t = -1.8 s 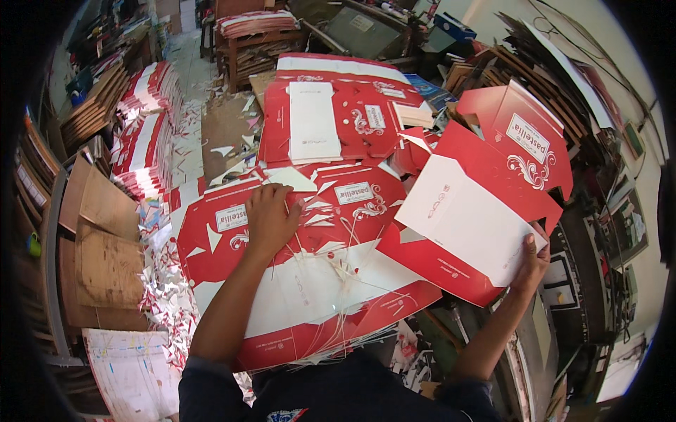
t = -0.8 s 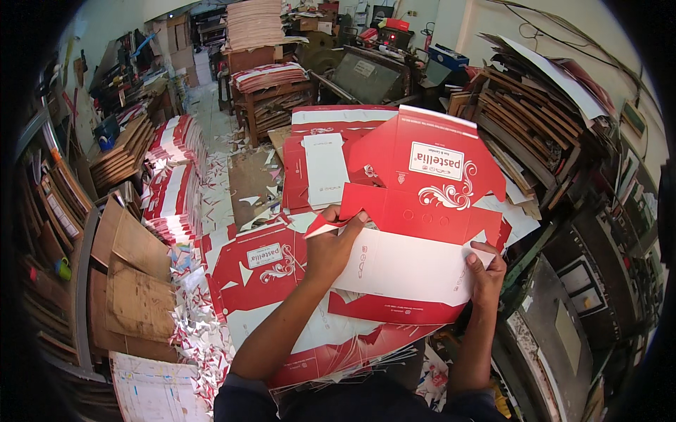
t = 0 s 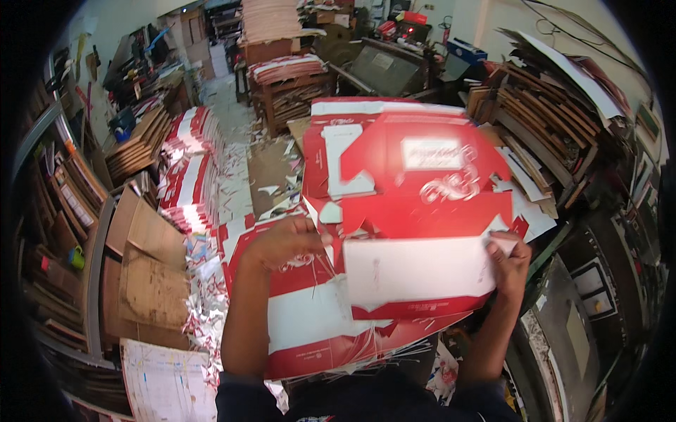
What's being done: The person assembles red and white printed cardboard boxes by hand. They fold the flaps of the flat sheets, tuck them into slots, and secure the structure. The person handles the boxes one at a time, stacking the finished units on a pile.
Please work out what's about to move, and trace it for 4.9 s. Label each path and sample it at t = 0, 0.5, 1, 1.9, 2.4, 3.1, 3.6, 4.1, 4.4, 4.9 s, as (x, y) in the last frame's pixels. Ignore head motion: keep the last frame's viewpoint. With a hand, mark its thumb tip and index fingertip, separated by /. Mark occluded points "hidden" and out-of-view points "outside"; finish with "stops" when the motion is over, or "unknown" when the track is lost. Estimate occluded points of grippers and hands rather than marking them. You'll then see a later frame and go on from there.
red and white box blank: (423, 216) (403, 132) (374, 150) stops
bunch of red and white box blanks: (301, 295) (301, 295) (301, 295) (286, 295) (277, 295) (286, 308) (169, 342) (80, 336) (179, 342) (249, 376)
bunch of red and white box blanks: (401, 332) (401, 332) (401, 332) (401, 332) (401, 332) (401, 332) (401, 332) (401, 332) (404, 272) (403, 259)
left hand: (327, 236)/(326, 236) (173, 259)/(178, 258) (196, 319)/(191, 320) (263, 317)/(245, 304) (250, 315)/(229, 305) (241, 332)/(229, 326) (140, 404)/(123, 400) unknown
right hand: (488, 244)/(492, 232) (442, 150)/(441, 143) (372, 191)/(379, 187) (314, 224)/(330, 218) (292, 225)/(299, 205) (353, 232)/(353, 236) (349, 232)/(348, 236) (432, 201)/(426, 203) (450, 289)/(462, 278) (459, 307)/(456, 286)

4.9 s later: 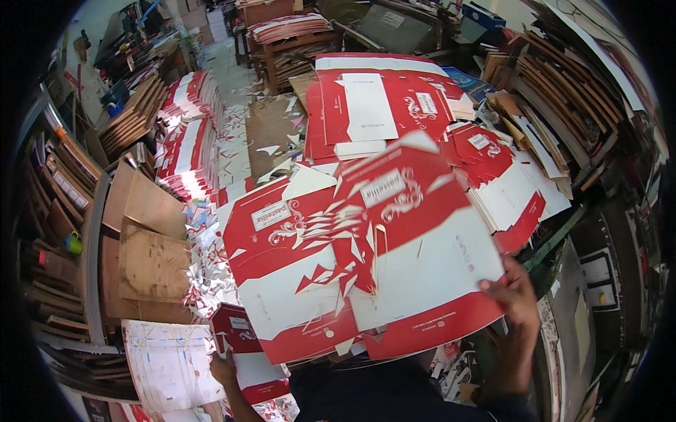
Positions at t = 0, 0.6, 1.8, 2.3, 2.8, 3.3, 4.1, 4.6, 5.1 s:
bunch of red and white box blanks: (249, 353) (251, 380) (345, 262) (310, 361) stops
bunch of red and white box blanks: (417, 232) (87, 226) (569, 116) (396, 114) (365, 145) (371, 142) (305, 174) (309, 172) (310, 187)
left hand: (230, 351)/(218, 358) (236, 380)/(226, 390) (327, 211)/(309, 187) (305, 197)/(305, 183) (244, 175)/(257, 165) (120, 198)/(141, 185) (223, 178)/(225, 170) (202, 192)/(199, 188) (169, 178)/(212, 156)
right hand: (476, 289)/(473, 264) (145, 219)/(138, 203) (603, 240)/(607, 204) (428, 230)/(435, 209) (423, 215)/(432, 192) (424, 210)/(428, 183) (389, 225)/(397, 199) (393, 229)/(401, 202) (413, 225)/(410, 193)

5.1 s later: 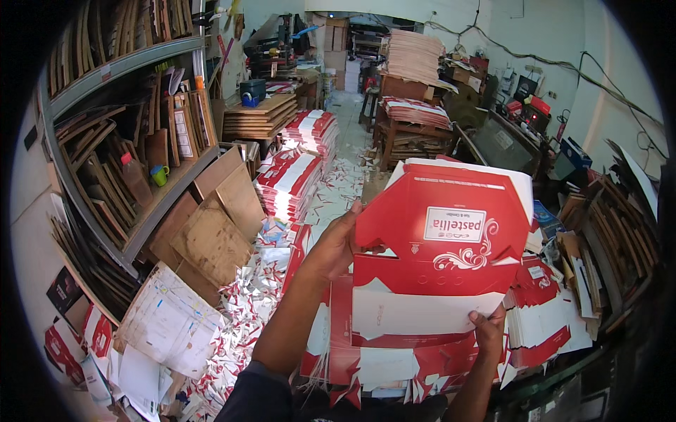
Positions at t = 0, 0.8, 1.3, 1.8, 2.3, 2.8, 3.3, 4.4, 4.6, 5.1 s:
bunch of red and white box blanks: (438, 258) (429, 263) (441, 262) (442, 257) (447, 255) (467, 222) (506, 212) (474, 201) (463, 212) (429, 239)
left hand: (351, 203)/(376, 206) (359, 187)/(357, 191) (355, 227)/(342, 186) (377, 239)/(383, 217) (383, 257)/(377, 230) (367, 264)/(367, 257) (385, 290)/(377, 296) (360, 282)/(367, 261) (310, 236)/(302, 206) (375, 251)/(367, 237)
right hand: (473, 315)/(480, 293) (471, 313)/(478, 290) (474, 311)/(481, 288) (467, 303)/(475, 287) (464, 298)/(472, 285) (484, 283)/(493, 267) (514, 272)/(524, 256) (492, 273)/(503, 254) (477, 285)/(486, 266) (481, 276)/(484, 259)

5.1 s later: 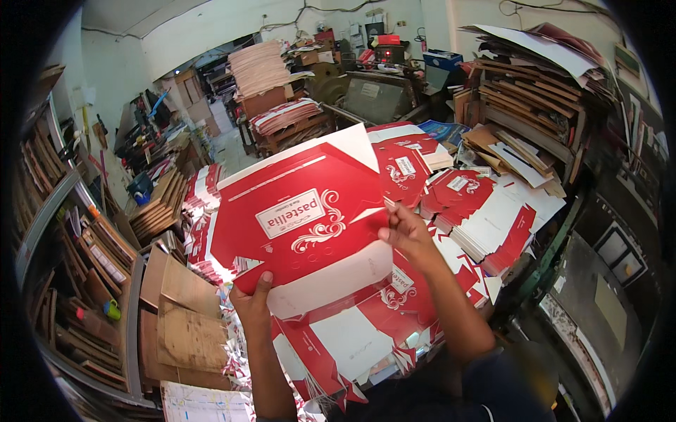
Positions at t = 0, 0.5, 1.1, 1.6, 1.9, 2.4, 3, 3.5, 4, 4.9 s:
bunch of red and white box blanks: (306, 234) (311, 246) (280, 244) (226, 255) (227, 272) (258, 284) (194, 287) (252, 259) (254, 256) (254, 267)
left hand: (268, 273)/(260, 264) (262, 272)/(255, 267) (236, 291)/(231, 289) (186, 306)/(178, 296) (188, 311)/(181, 304) (213, 315)/(205, 306) (162, 331)/(156, 320) (223, 300)/(218, 294) (236, 318)/(233, 313) (204, 305)/(202, 297)
right hand: (376, 235)/(374, 216) (372, 221)/(361, 211) (388, 192)/(398, 190) (407, 180)/(411, 169) (366, 177)/(368, 154) (286, 164)/(281, 162) (253, 253)/(235, 255) (290, 238)/(296, 229) (331, 220)/(323, 202) (351, 207)/(346, 203)

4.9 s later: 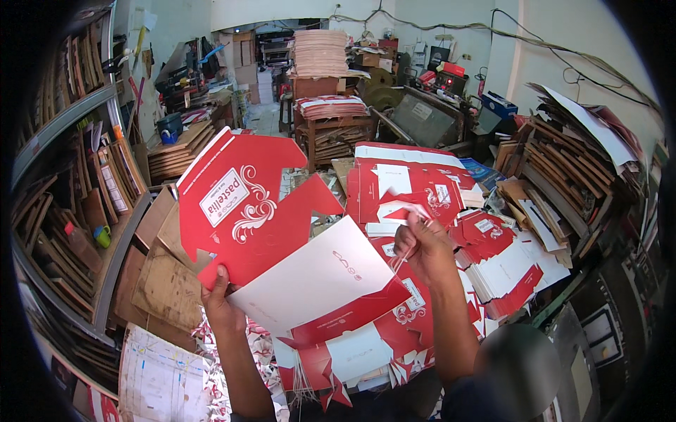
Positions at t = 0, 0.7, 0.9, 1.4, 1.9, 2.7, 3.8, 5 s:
bunch of red and white box blanks: (285, 243) (183, 252) (245, 242) (333, 256) (333, 263) (336, 265) (339, 268) (354, 271)
left hand: (219, 265)/(217, 256) (140, 286)/(149, 270) (181, 279)/(189, 262) (307, 274)/(258, 245) (394, 239)/(384, 225) (383, 251)/(391, 231) (401, 229)/(389, 231) (400, 238)/(391, 236)
right hand: (410, 216)/(405, 210) (310, 320)/(295, 253) (345, 274)/(334, 240) (402, 247)/(397, 240) (408, 237)/(399, 232) (408, 235)/(409, 221) (445, 241)/(455, 243) (402, 281)/(405, 277)

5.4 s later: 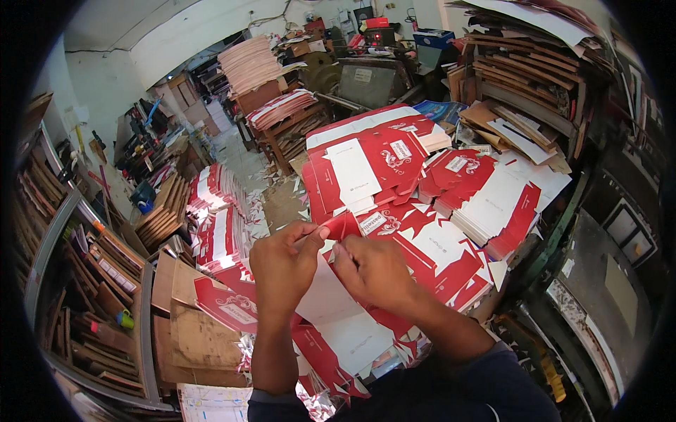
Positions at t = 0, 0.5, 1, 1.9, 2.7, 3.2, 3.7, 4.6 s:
bunch of red and white box blanks: (370, 322) (370, 322) (370, 322) (370, 322) (370, 322) (370, 322) (351, 306) (305, 298)
bunch of red and white box blanks: (296, 283) (306, 272) (325, 279) (302, 291) (281, 253) (491, 174) (426, 205) (426, 205)
left hand: (319, 232)/(312, 232) (320, 230)/(316, 235) (319, 245)/(313, 244) (298, 260)/(294, 259) (419, 337)/(423, 330) (282, 288)/(277, 293) (312, 349)/(291, 344) (272, 335)/(251, 313)
right hand: (336, 254)/(350, 263) (366, 274)/(366, 271) (364, 256)/(364, 259) (380, 297)/(384, 253) (394, 297)/(395, 294) (540, 194)/(542, 194) (403, 249)/(419, 231) (439, 230)/(439, 210)

